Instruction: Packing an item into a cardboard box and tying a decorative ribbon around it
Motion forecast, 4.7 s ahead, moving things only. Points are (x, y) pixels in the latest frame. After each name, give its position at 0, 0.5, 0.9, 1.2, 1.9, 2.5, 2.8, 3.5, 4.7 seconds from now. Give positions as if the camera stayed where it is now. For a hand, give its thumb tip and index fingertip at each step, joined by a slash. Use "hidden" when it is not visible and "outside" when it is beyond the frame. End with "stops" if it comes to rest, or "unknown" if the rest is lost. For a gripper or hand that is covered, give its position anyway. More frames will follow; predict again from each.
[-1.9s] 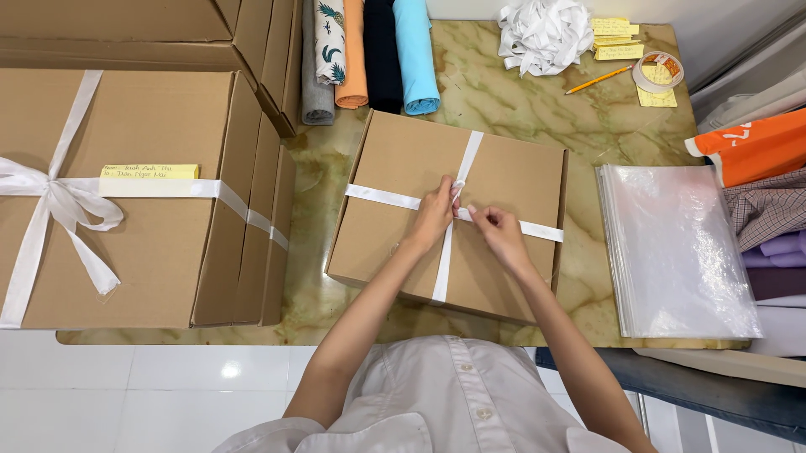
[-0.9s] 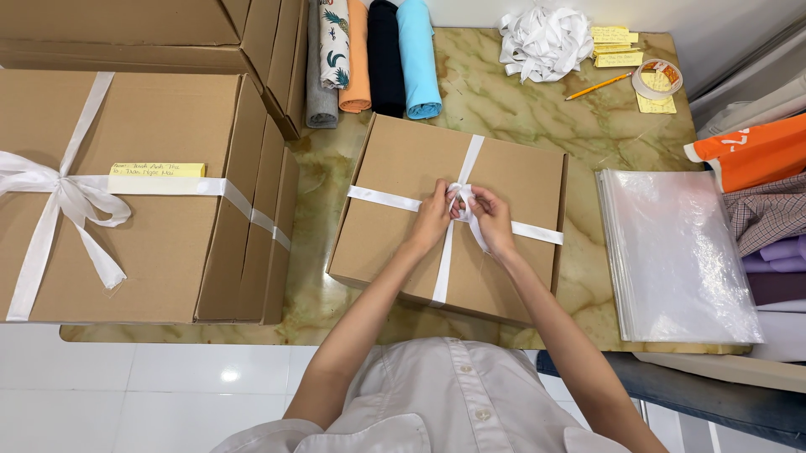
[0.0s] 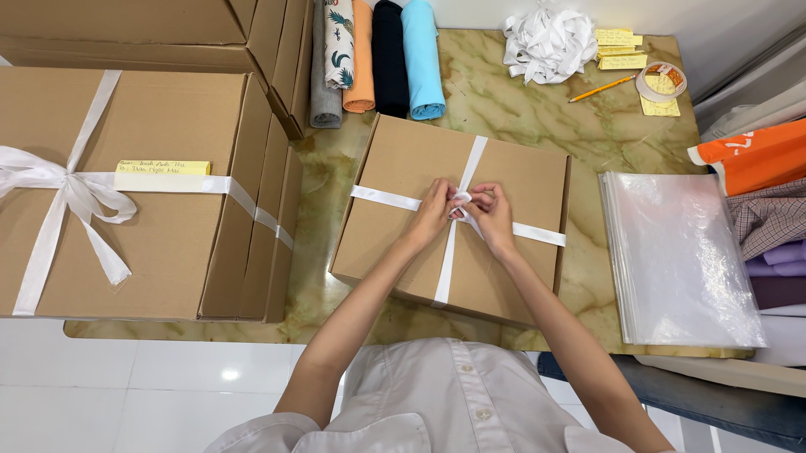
left hand: (459, 198)/(455, 194) (461, 201)/(451, 189) (452, 208)/(455, 192) (452, 212)/(457, 194) (454, 207)/(453, 193) (453, 205)/(464, 199) (456, 203)/(462, 204) (443, 205)/(441, 204) (441, 224)/(433, 208)
right hand: (460, 205)/(473, 188) (461, 200)/(462, 190) (460, 202)/(456, 192) (469, 209)/(457, 196) (471, 210)/(462, 196) (470, 210)/(465, 205) (471, 211)/(471, 201) (477, 217)/(480, 212) (468, 231)/(477, 210)

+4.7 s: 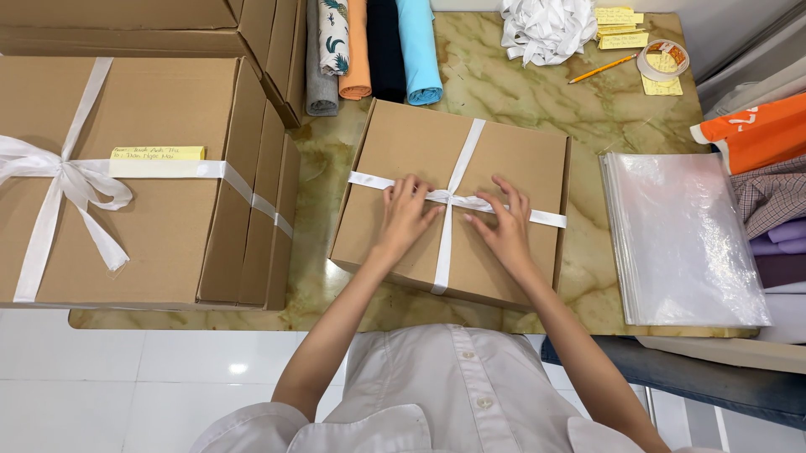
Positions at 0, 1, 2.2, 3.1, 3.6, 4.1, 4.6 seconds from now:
left hand: (440, 210)/(431, 194) (433, 225)/(433, 224) (422, 223)/(423, 223) (441, 206)/(440, 204) (457, 204)/(457, 205) stops
right hand: (467, 216)/(475, 195) (461, 217)/(457, 216) (454, 201)/(449, 200) (476, 218)/(480, 206) (475, 222)/(476, 222) (477, 228)/(480, 228) (481, 232)/(484, 231)

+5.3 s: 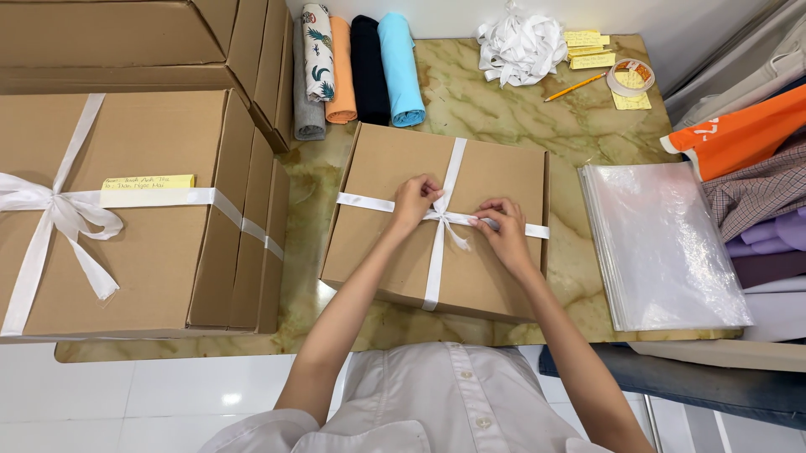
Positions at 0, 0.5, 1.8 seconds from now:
left hand: (443, 193)/(438, 190) (414, 205)/(414, 206) (343, 195)/(339, 194)
right hand: (471, 222)/(473, 218) (473, 218)/(477, 220) (542, 219)/(539, 219)

